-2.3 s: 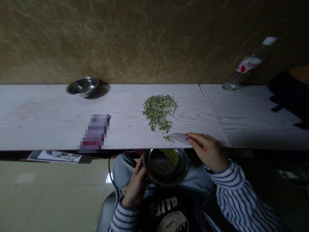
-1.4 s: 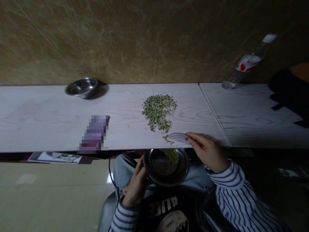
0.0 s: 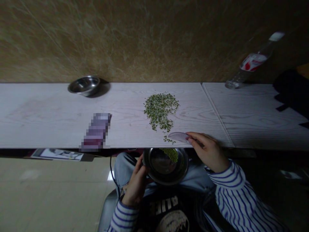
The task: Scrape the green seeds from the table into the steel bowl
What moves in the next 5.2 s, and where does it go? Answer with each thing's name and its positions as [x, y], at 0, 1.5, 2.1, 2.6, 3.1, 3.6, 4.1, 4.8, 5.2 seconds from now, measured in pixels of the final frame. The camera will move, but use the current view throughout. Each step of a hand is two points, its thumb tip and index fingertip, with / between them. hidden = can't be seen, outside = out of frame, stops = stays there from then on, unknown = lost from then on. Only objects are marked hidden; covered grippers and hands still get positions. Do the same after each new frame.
large steel bowl: [166, 166] [165, 165] [165, 165] [164, 165] [163, 165] [162, 165] [162, 165] [160, 165] [158, 165]
translucent plastic scraper: [179, 137] [177, 139] [177, 138] [176, 138] [175, 135] [175, 134] [181, 132] [176, 132] [171, 134]
left hand: [150, 164]/[146, 152] [149, 165]/[145, 152] [148, 165]/[145, 152] [148, 165]/[145, 152] [147, 165]/[144, 152] [146, 165]/[142, 152] [145, 165]/[142, 152] [144, 166]/[141, 152] [141, 166]/[138, 152]
right hand: [190, 139]/[184, 134] [189, 142]/[183, 137] [188, 141]/[183, 136] [187, 140]/[182, 135] [186, 138]/[180, 133] [184, 137]/[179, 132] [190, 136]/[185, 131] [185, 135]/[180, 130] [182, 135]/[176, 130]

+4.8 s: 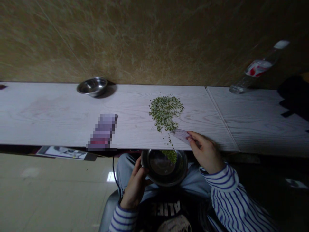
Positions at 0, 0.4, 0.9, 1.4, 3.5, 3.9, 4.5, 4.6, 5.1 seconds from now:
large steel bowl: [164, 167] [161, 167] [158, 168] [163, 171] [165, 168] [167, 166] [165, 167] [164, 168] [163, 165]
translucent plastic scraper: [181, 135] [176, 136] [168, 143] [166, 142] [191, 135] [183, 133] [172, 120] [171, 119] [170, 126]
left hand: [148, 167]/[145, 154] [145, 167]/[142, 153] [140, 169]/[138, 154] [144, 173]/[143, 157] [148, 167]/[143, 156] [151, 161]/[147, 152] [148, 159]/[144, 154] [149, 159]/[143, 153] [149, 162]/[144, 152]
right hand: [190, 138]/[185, 132] [187, 138]/[181, 133] [180, 142]/[173, 139] [177, 143]/[170, 138] [201, 138]/[198, 134] [191, 130]/[185, 130] [178, 117]/[173, 115] [178, 115]/[173, 114] [174, 127]/[170, 122]

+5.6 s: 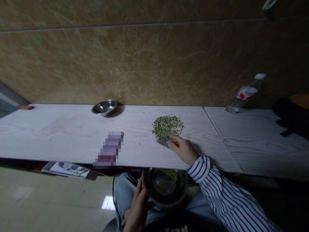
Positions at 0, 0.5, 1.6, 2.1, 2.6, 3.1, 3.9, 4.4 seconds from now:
translucent plastic scraper: [165, 142] [171, 132] [168, 135] [171, 140] [181, 141] [182, 144] [185, 144] [186, 145]
left hand: [149, 184]/[145, 172] [153, 180]/[147, 168] [153, 183]/[148, 170] [153, 182]/[149, 169] stops
right hand: [172, 143]/[168, 138] [178, 132]/[174, 128] [174, 136]/[170, 135] [179, 141]/[175, 141] [189, 142]/[185, 141] [189, 145]/[185, 144] [195, 146]/[192, 145] [196, 147]/[192, 145]

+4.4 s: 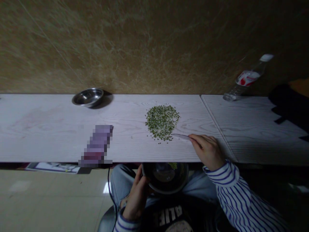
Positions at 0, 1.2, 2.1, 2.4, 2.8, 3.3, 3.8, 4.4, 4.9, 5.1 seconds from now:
translucent plastic scraper: [181, 137] [179, 143] [179, 138] [177, 140] [176, 142] [184, 134] [179, 137] [177, 143] [184, 148] [181, 148]
right hand: [192, 139]/[187, 136] [190, 146]/[185, 144] [190, 142]/[185, 139] [187, 143]/[182, 141] [187, 145]/[183, 143] [193, 137]/[189, 134] [189, 140]/[184, 137] [188, 145]/[183, 144] [196, 153]/[190, 150] [192, 153]/[187, 150]

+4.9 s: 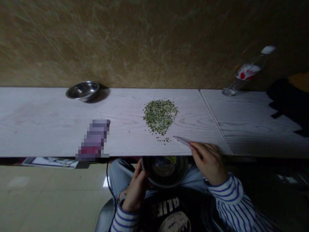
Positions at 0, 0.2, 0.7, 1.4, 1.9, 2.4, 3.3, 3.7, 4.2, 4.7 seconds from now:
translucent plastic scraper: [182, 142] [179, 142] [177, 140] [175, 142] [173, 139] [175, 135] [176, 144] [172, 140] [169, 138] [168, 137]
right hand: [193, 147]/[188, 144] [190, 147]/[185, 144] [187, 144]/[182, 141] [186, 145]/[182, 143] [183, 142]/[179, 140] [184, 138]/[181, 135] [184, 152]/[181, 147] [179, 146]/[175, 142] [178, 143]/[174, 139] [176, 140]/[172, 137]

